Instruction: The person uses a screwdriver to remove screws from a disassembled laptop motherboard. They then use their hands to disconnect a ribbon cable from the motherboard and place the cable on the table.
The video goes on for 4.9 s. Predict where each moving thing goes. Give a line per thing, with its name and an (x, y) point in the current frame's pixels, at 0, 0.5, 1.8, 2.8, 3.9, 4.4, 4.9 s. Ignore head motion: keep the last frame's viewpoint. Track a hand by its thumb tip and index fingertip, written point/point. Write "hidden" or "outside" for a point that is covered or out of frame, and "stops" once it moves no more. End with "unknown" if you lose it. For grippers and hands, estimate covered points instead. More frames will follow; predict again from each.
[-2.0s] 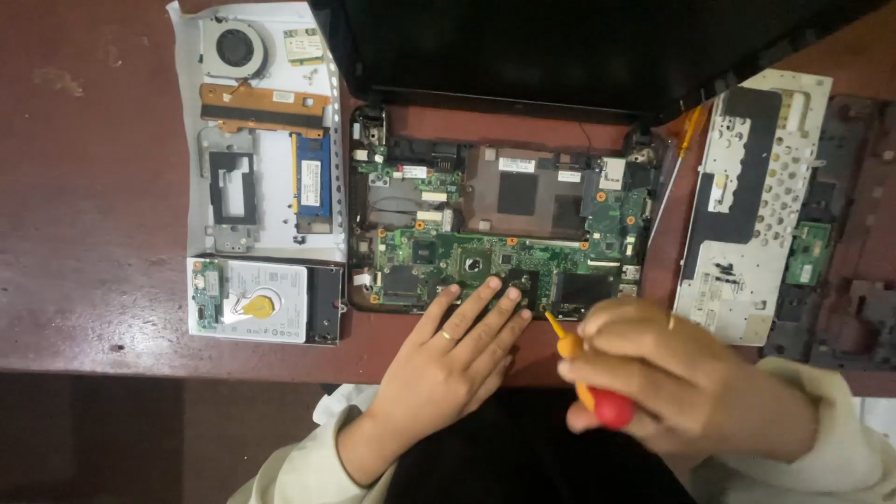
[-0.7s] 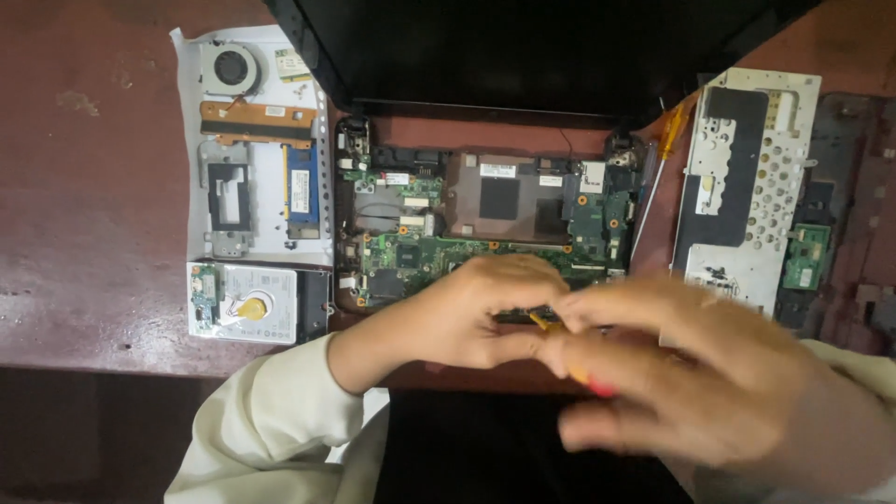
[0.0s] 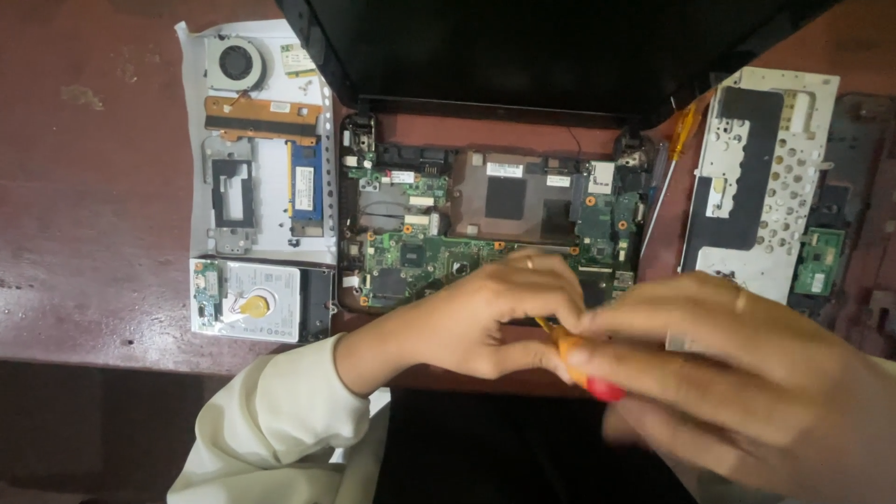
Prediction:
orange screwdriver with red cap: (577, 357) (580, 350) (432, 275) (475, 282) (517, 359) (419, 363) (418, 366)
left hand: (570, 376)/(579, 345) (568, 367)/(592, 339) (494, 327)/(463, 264) (532, 320)/(500, 273) (335, 271)/(363, 248) (325, 268)/(340, 250) (323, 266)/(340, 253)
right hand: (642, 435)/(569, 359) (646, 367)/(582, 333) (644, 325)/(627, 279) (676, 286)/(669, 280) (512, 391)/(509, 330) (420, 393)/(400, 341) (421, 407)/(394, 347)

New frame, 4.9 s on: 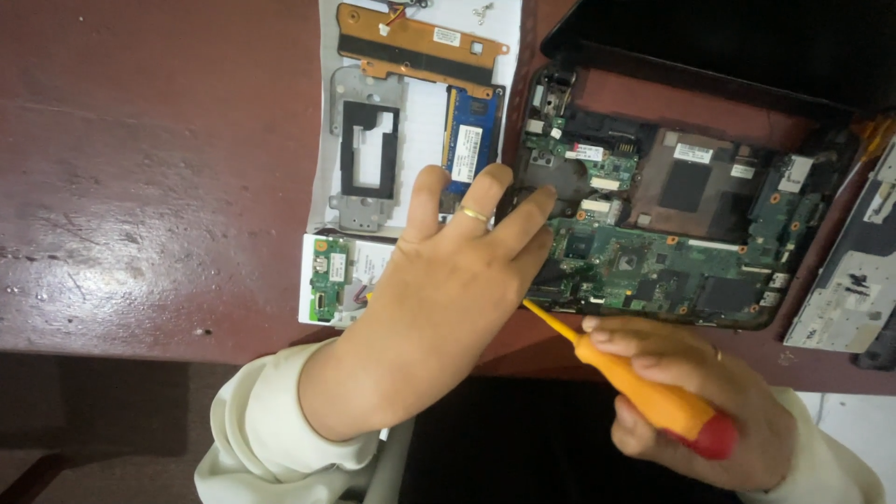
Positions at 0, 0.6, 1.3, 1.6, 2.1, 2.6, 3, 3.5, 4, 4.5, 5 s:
orange screwdriver with red cap: (637, 381) (573, 406) (627, 386) (626, 392) (626, 404) (610, 389) (604, 382) (481, 400) (457, 404) (447, 409) (384, 328)
left hand: (499, 254)/(526, 242) (487, 277)/(532, 241) (643, 391)/(613, 374) (619, 397)/(716, 366) (627, 401)/(622, 377) (631, 402)/(610, 369) (621, 390)/(610, 362) (576, 444)/(577, 383) (569, 426)/(558, 368) (568, 434)/(548, 371) (360, 364)/(376, 307)
right hand: (621, 417)/(628, 365) (581, 488)/(562, 462) outside/(623, 385) (685, 471)/(624, 456) outside/(659, 431) (610, 474)/(632, 398) (619, 497)/(620, 416) (665, 323)/(657, 289) (537, 299)/(531, 296) (522, 305)/(529, 312) (791, 347)/(803, 351)

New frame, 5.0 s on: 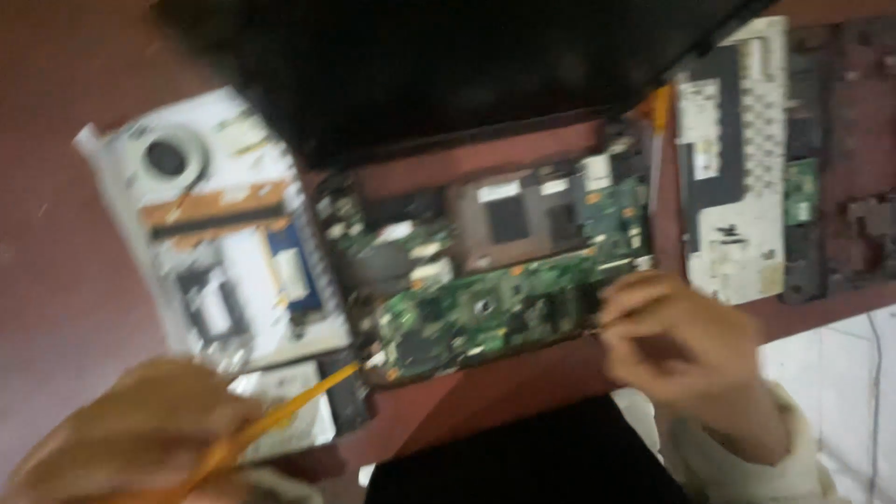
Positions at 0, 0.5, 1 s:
right hand: (605, 334)/(612, 335) (682, 262)/(686, 240) (670, 243)/(672, 225)

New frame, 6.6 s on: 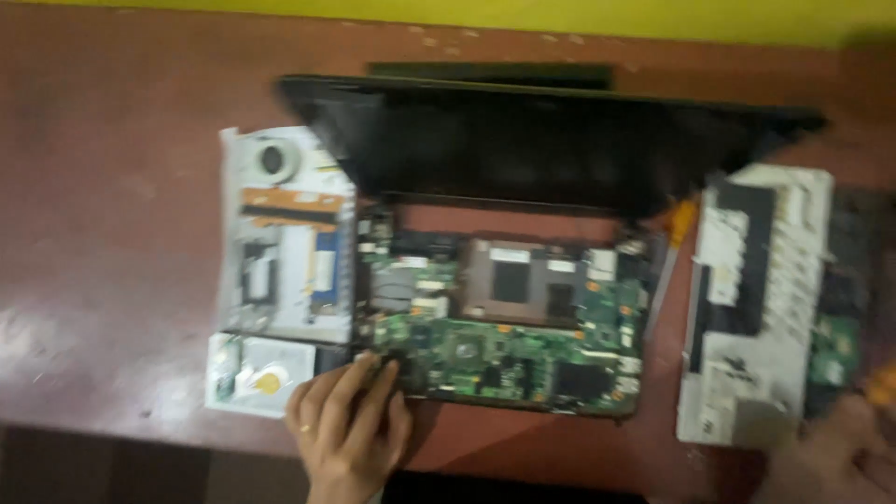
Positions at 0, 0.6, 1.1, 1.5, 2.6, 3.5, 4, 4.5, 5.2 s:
orange screwdriver with red cap: (882, 388) (685, 326) (700, 306) (703, 302) (620, 390) stops
left hand: (396, 388)/(395, 366) (408, 397)/(392, 366) (392, 404)/(375, 373) (395, 403)/(381, 373) (432, 386)/(418, 365) (325, 429)/(346, 408) (226, 392)/(211, 318) (242, 399)/(234, 332) (211, 407)/(197, 334)
right hand: (843, 409)/(836, 406) (663, 390)/(679, 374) (677, 368)/(690, 361) (679, 357)/(693, 359) (734, 376)/(743, 361) (662, 350)/(663, 337) (652, 361)/(657, 349) (670, 389)/(675, 379) (375, 370)/(376, 342)

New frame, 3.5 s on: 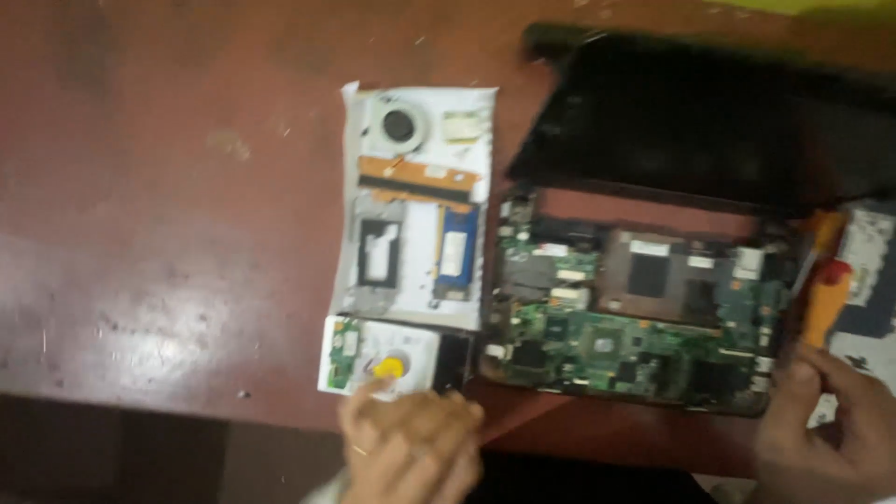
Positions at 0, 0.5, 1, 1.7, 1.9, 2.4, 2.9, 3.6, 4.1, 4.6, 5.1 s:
small green circuit board: (343, 353) (343, 353) (343, 353) (343, 353) (339, 373) (340, 363) (341, 361) (345, 360) (351, 359) (340, 362) (500, 345)
short white ribbon cable: (494, 351) (494, 351) (494, 351) (494, 351) (494, 351) (494, 351) (494, 351) (494, 351) (506, 356) (502, 359) (514, 362)
left hand: (443, 433)/(459, 410) (340, 394)/(328, 313) (359, 402)/(361, 331) (339, 414)/(332, 336) (340, 411)/(328, 344) (341, 396)/(332, 329) (339, 395)/(336, 329) (344, 398)/(341, 335) (352, 400)/(332, 318) (342, 407)/(340, 334) (489, 386)/(507, 307)
right hand: (806, 363)/(802, 349) (774, 370)/(774, 356) (812, 402)/(810, 391) (506, 374)/(505, 344) (504, 368)/(503, 340) (507, 363)/(506, 336) (510, 363)/(508, 337) (511, 364)/(508, 339) (525, 368)/(520, 348) (515, 371)/(510, 357) (513, 365)/(516, 358)

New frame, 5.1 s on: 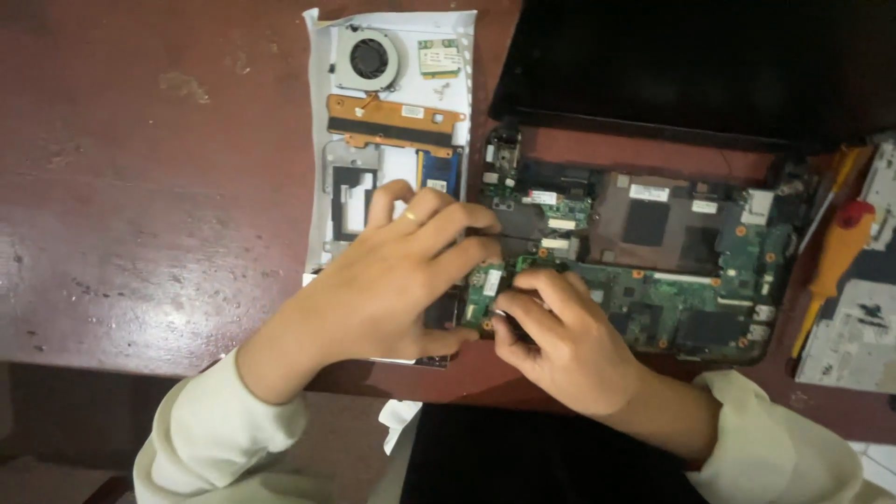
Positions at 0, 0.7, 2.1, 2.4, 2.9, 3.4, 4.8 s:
small green circuit board: (484, 295) (489, 287) (490, 285) (488, 286) (490, 286) stops
short white ribbon cable: (500, 312) (498, 305) (496, 306) (496, 304) (497, 304) (497, 301) (487, 294)
left hand: (472, 338)/(490, 253) (474, 331)/(488, 245) (479, 324)/(478, 233) (477, 329)/(477, 235) (478, 323)/(479, 238) (475, 321)/(488, 234) (472, 314)/(486, 240)
right hand: (499, 316)/(502, 309) (500, 322)/(502, 301) (494, 317)/(509, 262) (495, 313)/(507, 258) (494, 318)/(506, 259) (495, 312)/(508, 256) (499, 298)/(499, 277)

